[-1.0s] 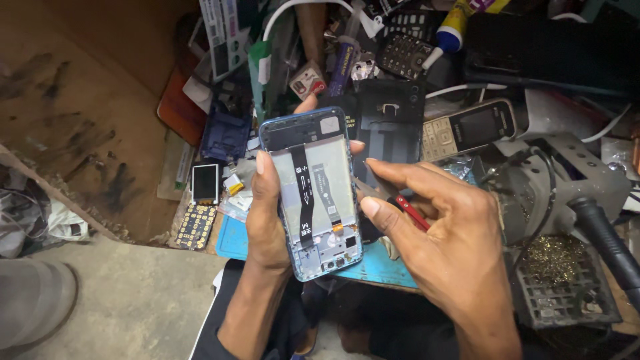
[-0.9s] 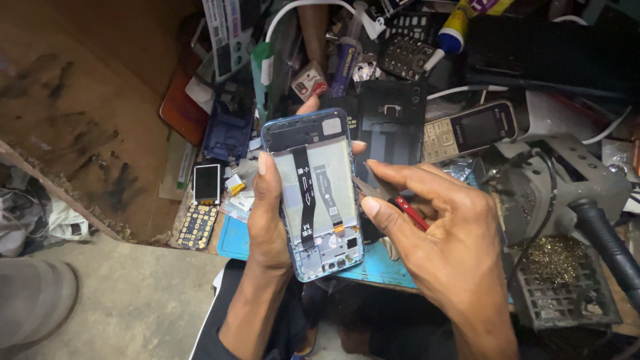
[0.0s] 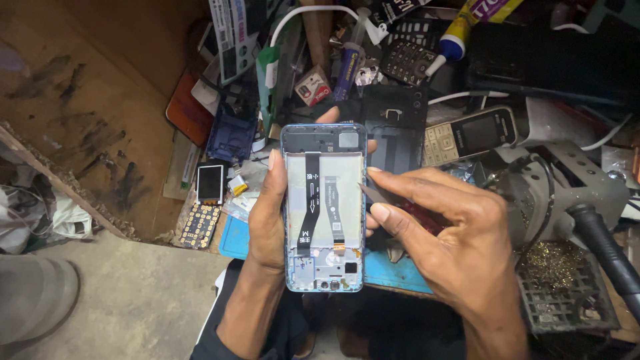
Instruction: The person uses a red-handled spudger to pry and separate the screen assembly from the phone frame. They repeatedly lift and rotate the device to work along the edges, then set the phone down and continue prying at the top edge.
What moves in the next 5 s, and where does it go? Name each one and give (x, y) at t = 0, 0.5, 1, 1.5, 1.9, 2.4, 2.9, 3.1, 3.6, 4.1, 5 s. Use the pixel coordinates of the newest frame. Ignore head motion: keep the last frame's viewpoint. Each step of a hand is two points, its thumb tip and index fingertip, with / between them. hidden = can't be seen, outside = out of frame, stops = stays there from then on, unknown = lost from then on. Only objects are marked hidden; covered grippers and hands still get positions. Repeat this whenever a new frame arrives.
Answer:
red-handled spudger: (404, 206) (411, 213) (437, 201) (414, 212) (414, 214) (403, 212) (407, 210) (407, 211) (400, 211) (408, 208) (415, 201)
left hand: (268, 148)/(333, 111) (276, 149)/(345, 120) (277, 149)/(341, 121) (278, 146)/(348, 126) (278, 149)/(346, 124) (269, 147)/(335, 115) (268, 149)/(330, 120) (270, 147)/(334, 119) (272, 146)/(335, 119) (273, 148)/(340, 122) (290, 155)/(350, 133)
right hand: (376, 210)/(374, 167) (389, 215)/(383, 180) (404, 202)/(401, 170) (391, 217)/(385, 178) (390, 215)/(380, 181) (373, 206)/(370, 176) (376, 208)/(373, 175) (375, 209)/(371, 176) (369, 205)/(368, 174) (375, 210)/(372, 172) (382, 206)/(386, 160)

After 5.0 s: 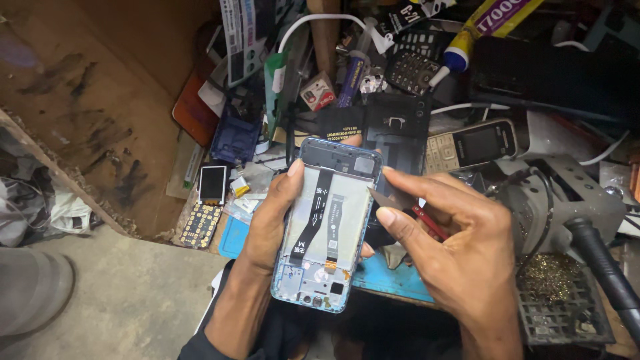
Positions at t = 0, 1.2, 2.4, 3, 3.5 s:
blue opened smartphone frame: (326, 224) (328, 230) (296, 187) (297, 175) (282, 166)
red-handled spudger: (415, 210) (420, 204) (384, 223) (409, 206) (373, 229)
left hand: (293, 159)/(353, 139) (297, 163)/(359, 150) (272, 164)/(299, 130) (317, 201)/(285, 150) (306, 191)/(271, 152)
right hand: (381, 213)/(388, 168) (390, 208)/(401, 165) (359, 239)/(367, 189) (376, 211)/(395, 167) (343, 231)/(352, 198)

